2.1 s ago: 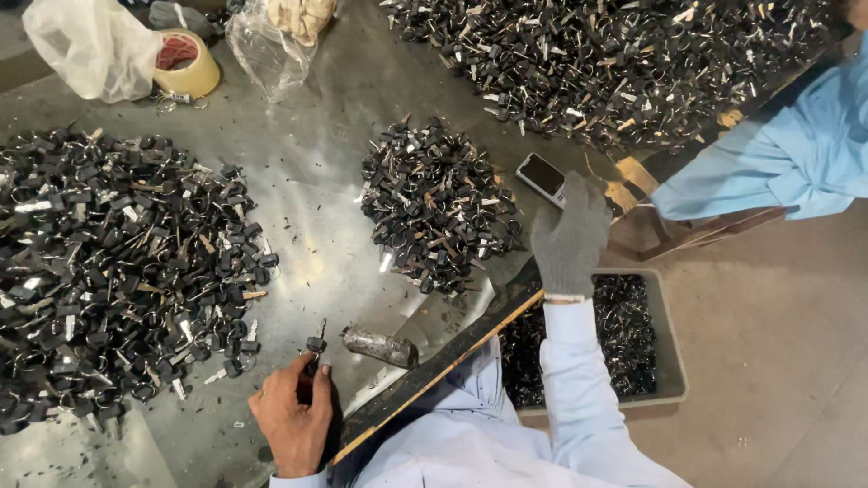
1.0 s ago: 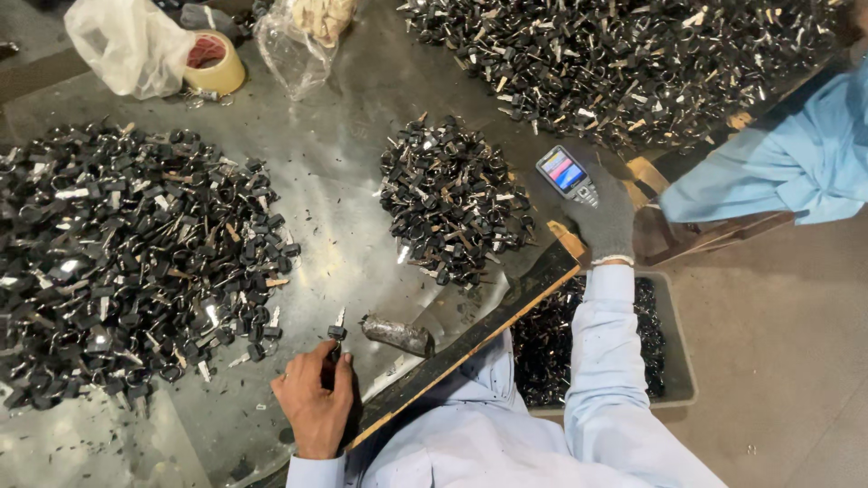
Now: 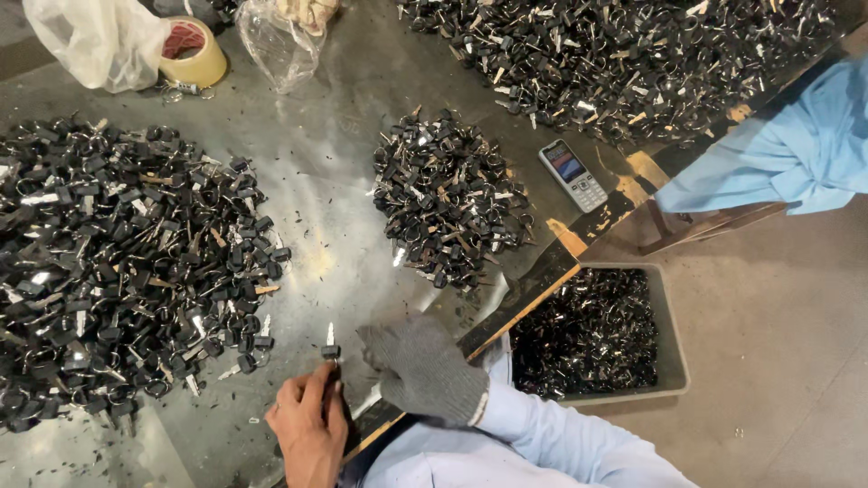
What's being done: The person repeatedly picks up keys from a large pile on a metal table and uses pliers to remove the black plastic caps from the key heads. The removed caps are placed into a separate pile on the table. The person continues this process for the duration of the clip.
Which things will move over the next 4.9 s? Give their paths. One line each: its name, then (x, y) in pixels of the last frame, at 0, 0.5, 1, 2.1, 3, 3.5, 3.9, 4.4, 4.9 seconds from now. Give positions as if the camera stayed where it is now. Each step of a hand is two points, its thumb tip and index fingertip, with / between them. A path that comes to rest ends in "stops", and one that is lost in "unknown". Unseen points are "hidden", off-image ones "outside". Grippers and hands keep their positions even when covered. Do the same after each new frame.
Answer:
metal hand tool with thick wrapped handle: (384, 362) (396, 328) (375, 356) (374, 357) (401, 316) (399, 341) (387, 343) (420, 323) (448, 318)
black-headed keys on a ring: (331, 355) (347, 273) (353, 324) (346, 329) (356, 325) (339, 301) (350, 318) (346, 309) hidden
left hand: (335, 387)/(328, 364) (347, 297)/(360, 279) (349, 354)/(343, 345) (356, 355)/(350, 350) (398, 375)/(352, 330) (341, 317)/(332, 306) (351, 349)/(348, 342) (378, 349)/(373, 321) (406, 243)/(423, 216)
right hand: (384, 372)/(371, 334) (396, 354)/(386, 327) (383, 377)/(376, 343) (362, 354)/(350, 341) (383, 323)/(380, 304) (385, 334)/(377, 318) (363, 341)/(355, 320) (408, 327)/(402, 301) (421, 332)/(432, 284)

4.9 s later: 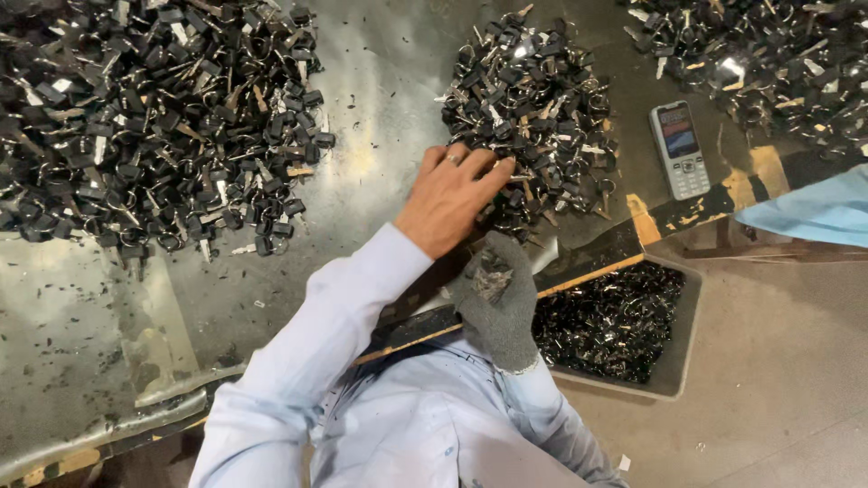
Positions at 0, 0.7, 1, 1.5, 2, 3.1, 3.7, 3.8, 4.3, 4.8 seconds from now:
metal hand tool with thick wrapped handle: (490, 277) (474, 284) (448, 298) (435, 288) (416, 278) (453, 285) (442, 240) (433, 273) (413, 277) (408, 277)
black-headed keys on a ring: hidden (331, 247) (419, 298) (405, 234) (407, 244) (394, 292) (411, 227) (407, 234) (400, 242) (399, 237)
left hand: (476, 186)/(507, 161) (346, 247)/(339, 232) (414, 313)/(419, 296) (402, 261)/(398, 251) (395, 279)/(404, 271) (432, 308)/(405, 268) (403, 249)/(397, 238) (399, 255)/(391, 243) (391, 273)/(399, 266) (393, 266)/(396, 257)
right hand: (460, 287)/(488, 239) (447, 299)/(470, 250) (427, 307)/(433, 264) (428, 293)/(432, 259) (411, 276)/(410, 257) (428, 306)/(444, 245) (433, 246)/(445, 204) (429, 274)/(432, 243) (408, 273)/(405, 252) (404, 277)/(401, 261)

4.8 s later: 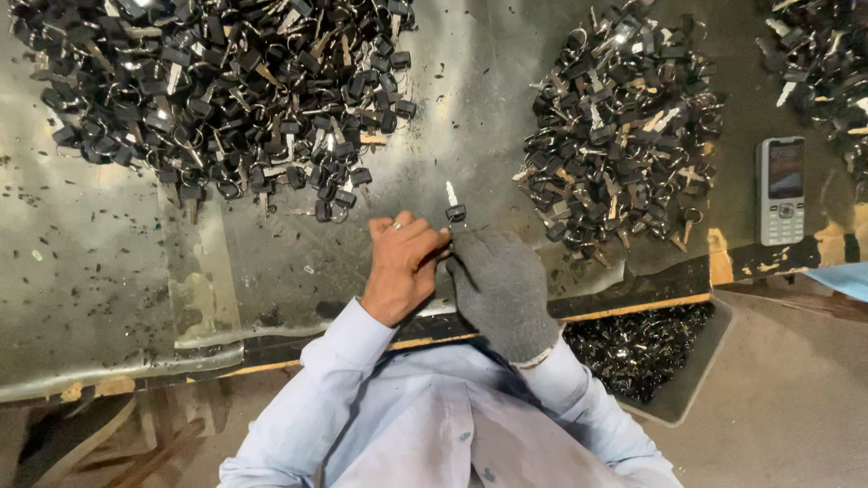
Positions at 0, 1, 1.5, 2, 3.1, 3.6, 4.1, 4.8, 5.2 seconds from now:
metal hand tool with thick wrapped handle: (460, 263) (465, 280) (534, 288) (542, 266) (505, 276) (484, 271) (483, 262) (498, 279) (516, 279)
black-headed keys on a ring: (454, 218) (429, 219) hidden hidden hidden hidden hidden hidden hidden
black-headed keys on a ring: hidden hidden hidden hidden (447, 264) (463, 230) (465, 222) (450, 252) (461, 301)
left hand: (442, 247)/(447, 239) (417, 251)/(412, 219) (359, 157)/(319, 105) (482, 159)/(528, 113) (455, 281)/(475, 270) (439, 263)/(451, 250) (442, 250)/(446, 234) (444, 280)/(464, 258) (477, 324)/(467, 303)
right hand: (455, 262)/(456, 246) (451, 288)/(462, 254) (561, 267)/(538, 237) (519, 287)/(548, 227) (482, 277)/(494, 244) (476, 272)/(482, 250) (467, 261)/(474, 238) (479, 286)/(498, 240) (487, 289)/(513, 235)

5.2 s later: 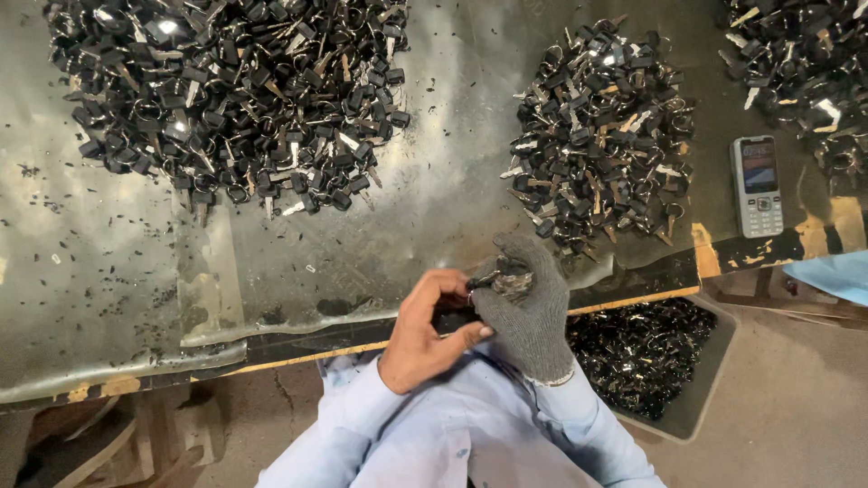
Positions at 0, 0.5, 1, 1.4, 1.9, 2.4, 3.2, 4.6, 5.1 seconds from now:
metal hand tool with thick wrapped handle: (510, 281) (487, 282) (469, 274) (466, 257) (462, 260) (465, 265) (454, 285) (512, 284) (515, 281)
black-headed keys on a ring: (457, 304) (451, 229) (455, 239) (452, 229) (448, 228) (449, 227) (440, 237) hidden hidden
black-headed keys on a ring: hidden hidden hidden hidden hidden hidden hidden (478, 279) (468, 252)
left hand: (473, 325)/(463, 304) (452, 252)/(447, 241) (435, 270)/(443, 261) (436, 256)/(434, 235) (434, 257)/(437, 238) (432, 259)/(442, 248) (425, 269)/(423, 234) (452, 270)/(459, 254) (469, 267)/(467, 239)
right hand: (483, 292)/(504, 239) (477, 278)/(492, 242) (459, 273)/(462, 251) (452, 260)/(459, 236) (451, 257)/(457, 240) (456, 262)/(459, 243) (444, 279)/(445, 254) (479, 305)/(501, 261) (481, 297)/(505, 259)

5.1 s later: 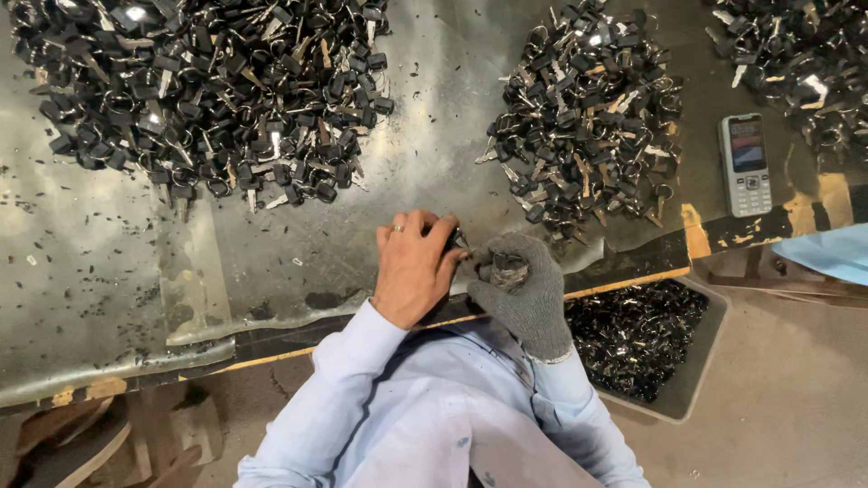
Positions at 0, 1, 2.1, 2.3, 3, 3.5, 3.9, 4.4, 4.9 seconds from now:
metal hand tool with thick wrapped handle: (506, 268) (486, 252) (464, 256) (454, 268) (459, 269) (458, 278) (468, 278) (507, 256) (462, 269)
black-headed keys on a ring: (458, 240) (459, 218) (451, 224) (452, 224) (446, 226) (429, 230) (432, 247) (467, 234) (443, 234)
left hand: (460, 256)/(456, 228) (442, 241)/(453, 219) (431, 251)/(434, 242) (430, 257)/(435, 247) (434, 259)/(421, 225) (416, 262)/(413, 233) (439, 293)/(422, 254) (449, 260)/(457, 238) (427, 266)/(430, 254)
right hand: (473, 285)/(495, 246) (473, 264)/(485, 236) (450, 261)/(456, 236) (442, 263)/(444, 246) (453, 273)/(454, 248) (451, 289)/(455, 263) (456, 285)/(452, 267) (494, 263)/(497, 247) (454, 269)/(459, 245)

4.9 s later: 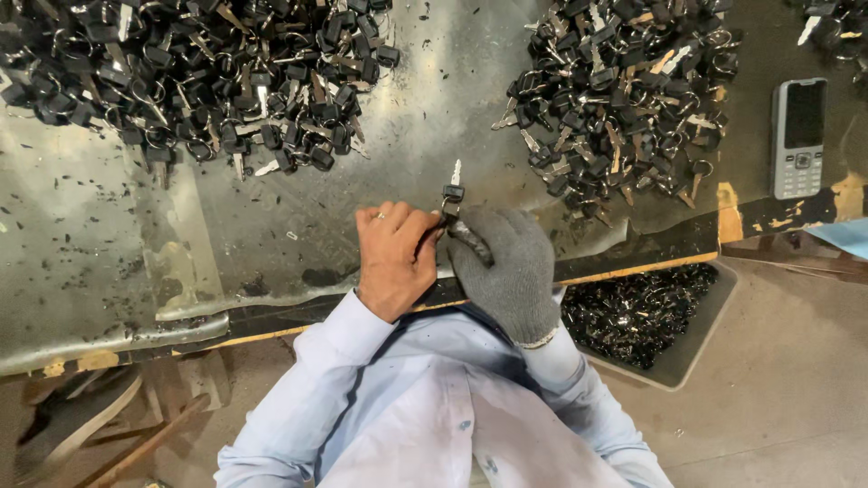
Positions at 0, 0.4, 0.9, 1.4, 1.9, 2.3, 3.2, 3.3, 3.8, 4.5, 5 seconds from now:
metal hand tool with thick wrapped handle: (471, 240) (469, 236) (450, 233) (551, 245) (516, 260) (468, 284) (480, 238) (476, 238) (485, 226) (480, 216) (463, 219)
black-headed keys on a ring: hidden hidden hidden (520, 141) (479, 237) (437, 252) (467, 197) (464, 196) (468, 185) (462, 174) (456, 169)
left hand: (433, 234)/(436, 222) (430, 230)/(437, 209) (433, 227)/(441, 210) (501, 165)/(549, 133) (468, 237)/(477, 219) (429, 249)/(432, 225) (441, 232)/(445, 220) (439, 231)/(447, 221) (446, 217)/(450, 206) (446, 206)/(450, 194) (440, 205)/(450, 189)
right hand: (462, 240)/(468, 214) (456, 238)/(459, 216) (448, 227)/(445, 204) (524, 272)/(549, 208) (487, 276)/(507, 226) (455, 293)/(455, 237) (477, 238)/(481, 209) (467, 238)/(469, 211) (471, 229)/(481, 199) (467, 217)/(474, 188) (457, 218)/(460, 200)

